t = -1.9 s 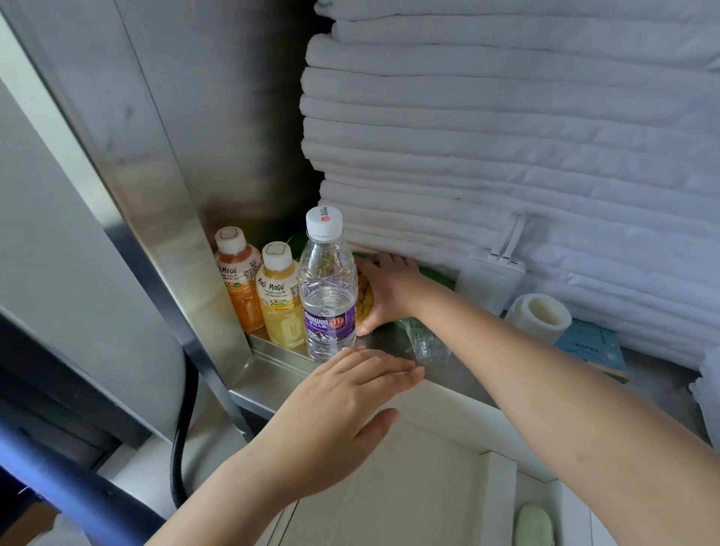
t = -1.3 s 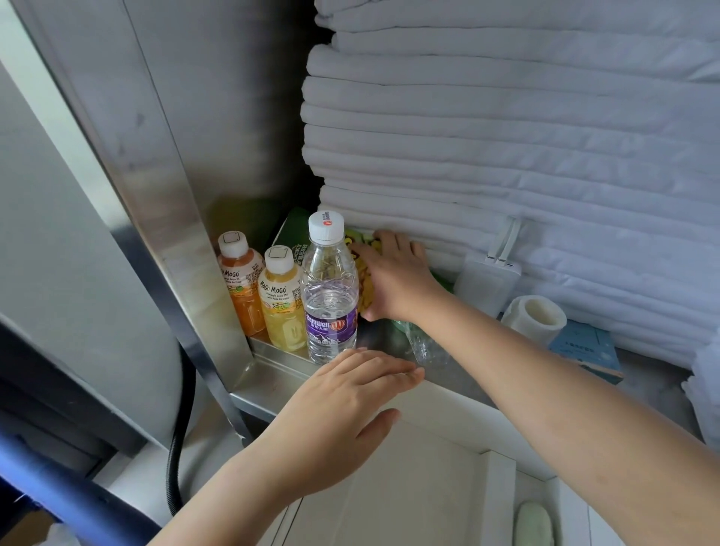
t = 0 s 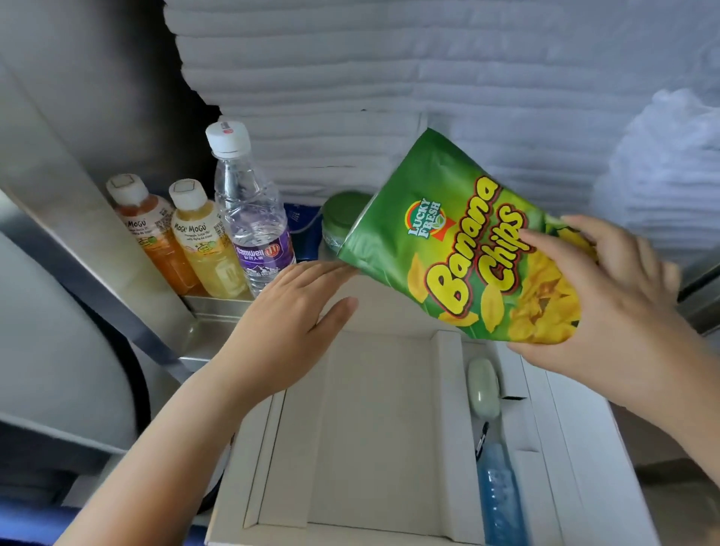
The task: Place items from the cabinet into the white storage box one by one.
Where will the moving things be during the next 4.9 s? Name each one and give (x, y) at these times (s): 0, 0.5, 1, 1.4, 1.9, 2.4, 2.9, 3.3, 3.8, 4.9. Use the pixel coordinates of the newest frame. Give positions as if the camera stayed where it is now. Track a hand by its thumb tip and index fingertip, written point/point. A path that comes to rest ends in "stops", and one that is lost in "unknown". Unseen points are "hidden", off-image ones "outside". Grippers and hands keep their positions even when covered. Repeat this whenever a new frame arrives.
green banana chips bag: (464, 248) (467, 292) (462, 279) (416, 343) (394, 414) (391, 417) (389, 417) (387, 422) (396, 427) (391, 437)
left hand: (359, 294)/(360, 261) (360, 261)/(347, 259) (349, 234)/(339, 247) (328, 249)/(321, 246) (339, 311)/(325, 289) (330, 352)/(341, 314) (321, 398)/(345, 337) (321, 412)/(352, 348) (359, 462)/(363, 369) (422, 472)/(449, 409)
right hand: (501, 351)/(522, 240) (481, 416)/(522, 296) (524, 392)/(504, 279) (485, 469)/(452, 346) (465, 462)/(421, 392) (461, 409)/(428, 339) (484, 391)/(450, 340) (496, 389)/(441, 347) (484, 385)/(437, 347) (484, 382)/(433, 345)

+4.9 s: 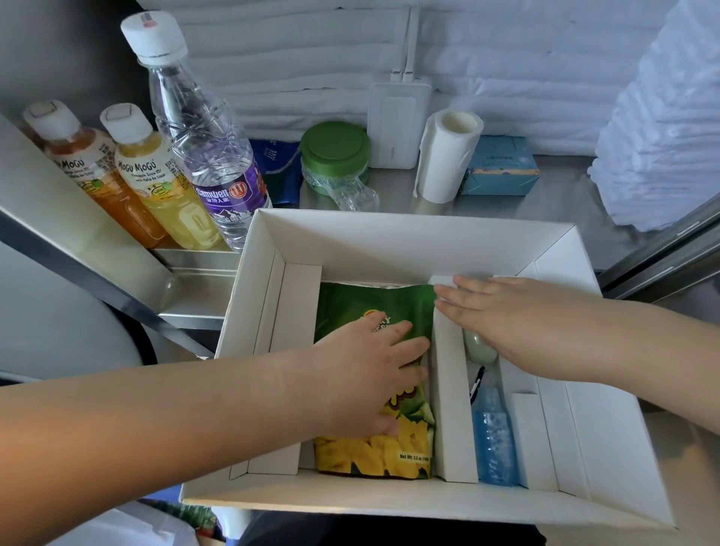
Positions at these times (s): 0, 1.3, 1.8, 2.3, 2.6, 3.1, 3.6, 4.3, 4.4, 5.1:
left hand: (414, 418)/(444, 356) (418, 445)/(443, 360) (411, 440)/(437, 361) (373, 422)/(377, 311) (370, 421)/(374, 304) (367, 419)/(373, 298) (366, 415)/(366, 303) (411, 336)/(429, 270) (408, 323)/(421, 268) (400, 320)/(421, 292)
right hand: (481, 326)/(427, 290) (456, 324)/(411, 289) (457, 329)/(404, 301) (423, 354)/(392, 318) (410, 349)/(380, 311) (407, 369)/(370, 323) (421, 350)/(405, 313) (448, 333)/(420, 294) (451, 333)/(422, 293) (451, 339)/(421, 294)

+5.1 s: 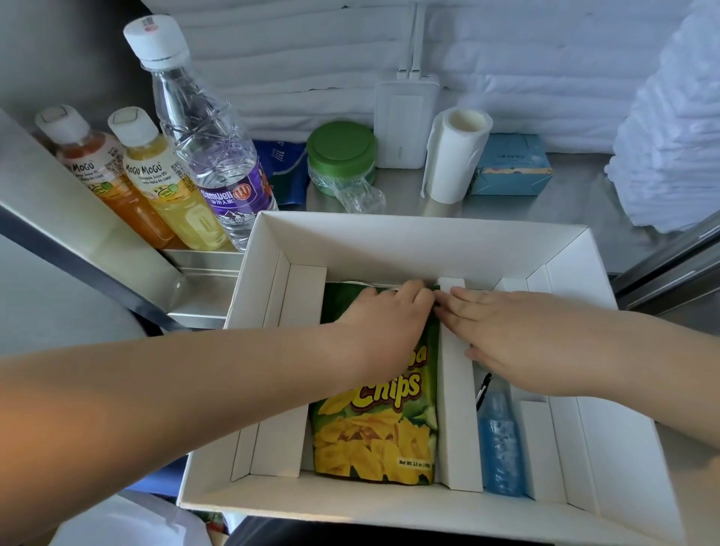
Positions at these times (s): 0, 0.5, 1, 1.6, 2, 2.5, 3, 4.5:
small teal carton: (512, 164) (512, 164) (512, 164) (512, 164) (512, 164) (512, 164) (512, 164) (509, 189)
left hand: (405, 322)/(426, 294) (403, 308)/(419, 286) (411, 311)/(427, 266) (393, 404)/(397, 293) (365, 420)/(378, 301) (366, 429)/(402, 324) (407, 325)/(423, 276) (375, 279)/(387, 200)
right hand: (457, 342)/(427, 296) (456, 339)/(426, 297) (453, 338)/(426, 291) (439, 349)/(414, 307) (423, 373)/(418, 341) (437, 357)/(413, 322) (447, 266)/(422, 273) (509, 222)/(502, 150)

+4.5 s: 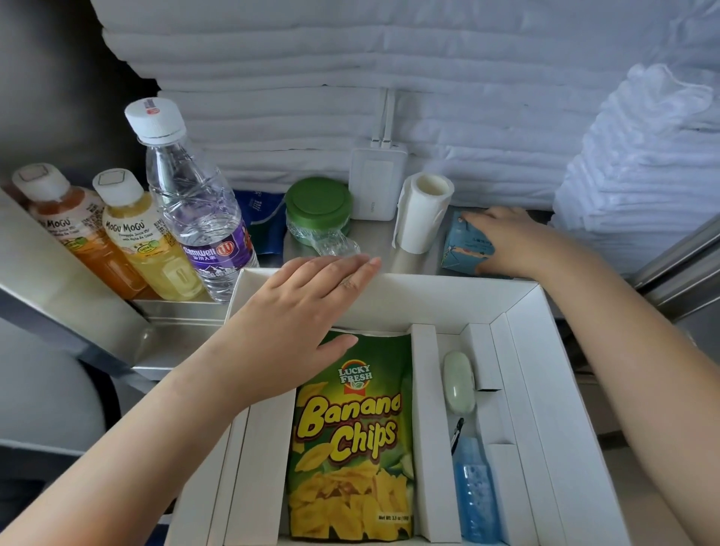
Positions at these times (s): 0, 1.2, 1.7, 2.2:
small teal carton: (470, 242) (403, 348) (338, 358) (347, 358)
left hand: (355, 332)/(365, 257) (337, 337)/(347, 254) (316, 344)/(316, 257) (327, 410)/(332, 340)
right hand: (471, 270)/(462, 207) (421, 387)/(380, 310) (349, 394)/(334, 340) (398, 396)/(360, 360)

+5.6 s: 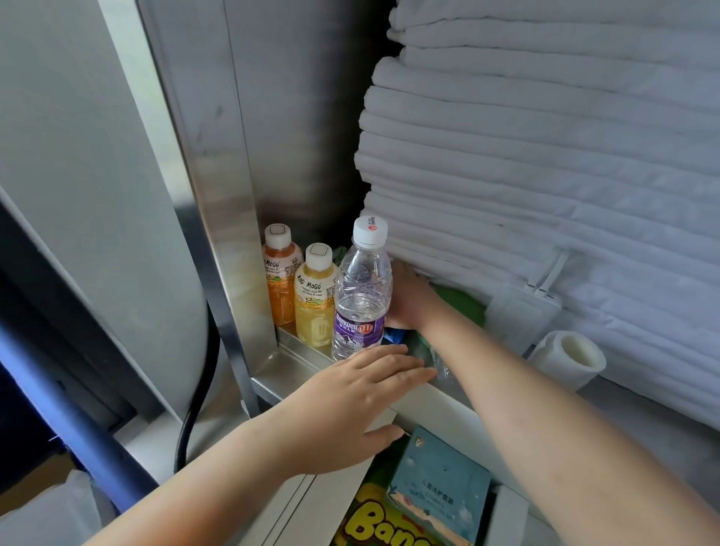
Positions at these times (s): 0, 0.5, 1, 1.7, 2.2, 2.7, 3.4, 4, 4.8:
blue Deeyeo wet wipes pack: (393, 332) (404, 285) (515, 316) outside outside outside stops
left hand: (406, 422)/(441, 362) (408, 425)/(440, 361) (410, 430)/(439, 359) (394, 538)/(440, 433) (385, 528)/(419, 455) outside/(424, 508) outside/(435, 479) outside/(437, 482) outside/(438, 476)
right hand: (358, 306)/(370, 272) (393, 317)/(388, 257) (528, 365)/(524, 283) outside/(469, 495) (471, 530)/(404, 477) outside/(422, 451) outside/(439, 475) outside/(436, 497) outside/(442, 486)

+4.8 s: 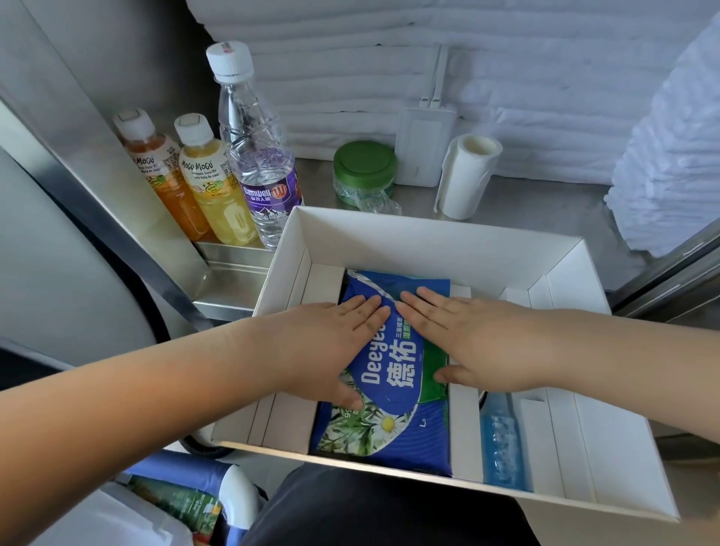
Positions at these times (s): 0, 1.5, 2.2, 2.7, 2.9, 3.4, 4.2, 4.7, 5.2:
clear water bottle with purple label: (257, 153) (257, 153) (257, 153) (257, 153) (257, 153) (257, 153) (359, 105) (496, 69) (488, 176)
left hand: (374, 392)/(394, 296) (381, 370)/(394, 288) (394, 295)/(416, 226) (375, 264)/(390, 195) (374, 261)/(389, 195) (374, 259)/(389, 194) (376, 262)/(387, 192) (375, 269)/(386, 195) (376, 271)/(388, 196)
right hand: (425, 371)/(399, 301) (422, 362)/(390, 291) (455, 255)/(415, 232) (434, 195)/(410, 186) (390, 186)/(366, 169) (257, 105)/(204, 27) (380, 14)/outside outside (508, 37)/outside

